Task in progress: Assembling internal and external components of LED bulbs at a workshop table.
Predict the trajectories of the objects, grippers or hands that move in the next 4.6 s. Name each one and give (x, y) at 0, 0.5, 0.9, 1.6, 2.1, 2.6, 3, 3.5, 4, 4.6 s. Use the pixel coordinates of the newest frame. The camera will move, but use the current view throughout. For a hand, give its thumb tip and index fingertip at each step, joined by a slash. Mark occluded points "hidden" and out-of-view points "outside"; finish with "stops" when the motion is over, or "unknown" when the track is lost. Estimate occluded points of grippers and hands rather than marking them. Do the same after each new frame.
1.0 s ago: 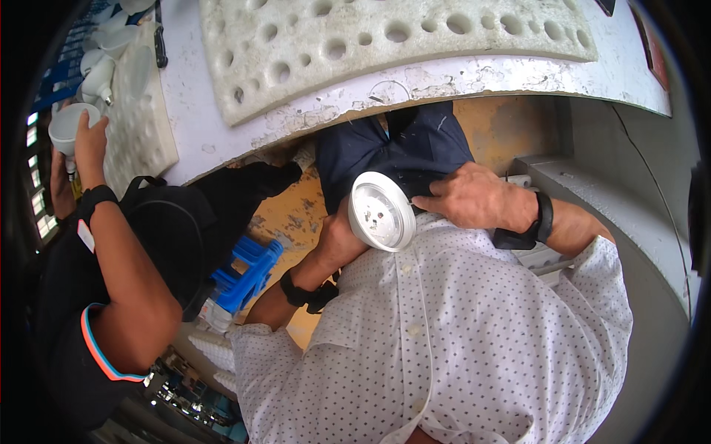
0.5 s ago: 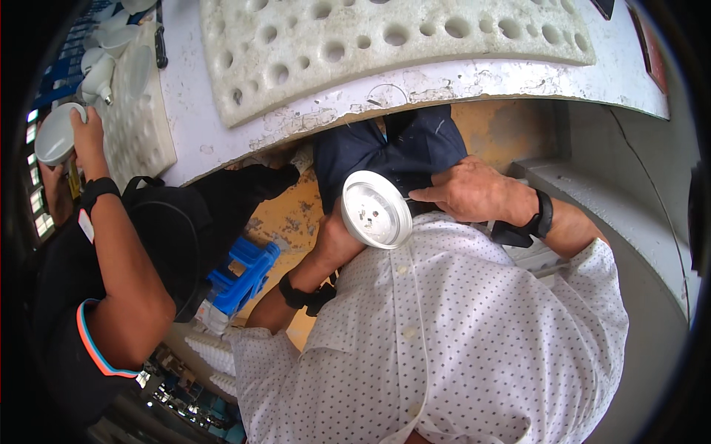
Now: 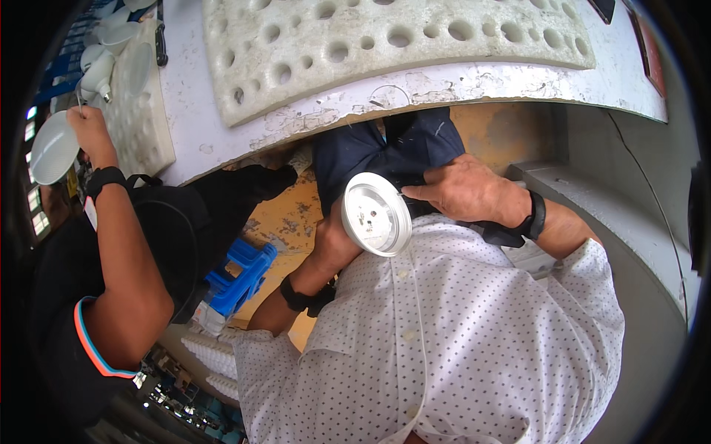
small metal scraping tool: (404, 194) (410, 206) (411, 206) (414, 212) (410, 200) (413, 213) (412, 222) (403, 194) stops
left hand: (377, 226)/(357, 192) (376, 226)/(354, 195) (377, 228)/(358, 195) (376, 226)/(354, 194) (378, 223)/(351, 190) (377, 220)/(350, 191) (371, 213)/(343, 187) (368, 214)/(343, 195) (373, 222)/(354, 202) (371, 220)/(348, 195)
right hand: (435, 201)/(413, 191) (441, 212)/(420, 203) (443, 213)/(420, 205) (445, 216)/(423, 208) (443, 206)/(421, 199) (444, 217)/(424, 210) (446, 222)/(422, 220) (433, 201)/(413, 194) stops

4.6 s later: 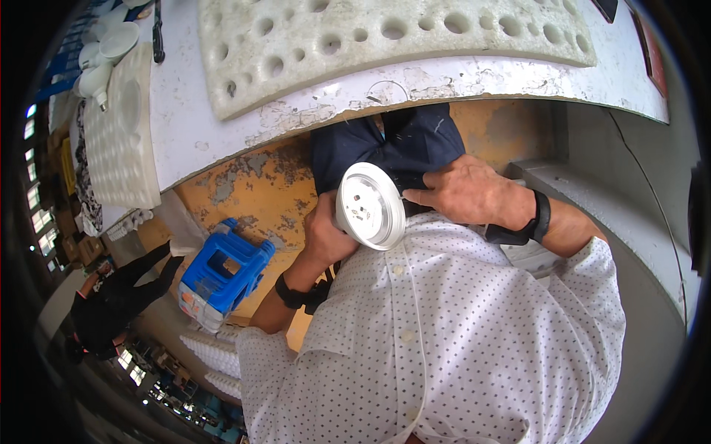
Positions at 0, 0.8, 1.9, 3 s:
small metal scraping tool: (403, 196) (409, 212) stops
right hand: (436, 201)/(413, 193) (440, 217)/(417, 207) stops

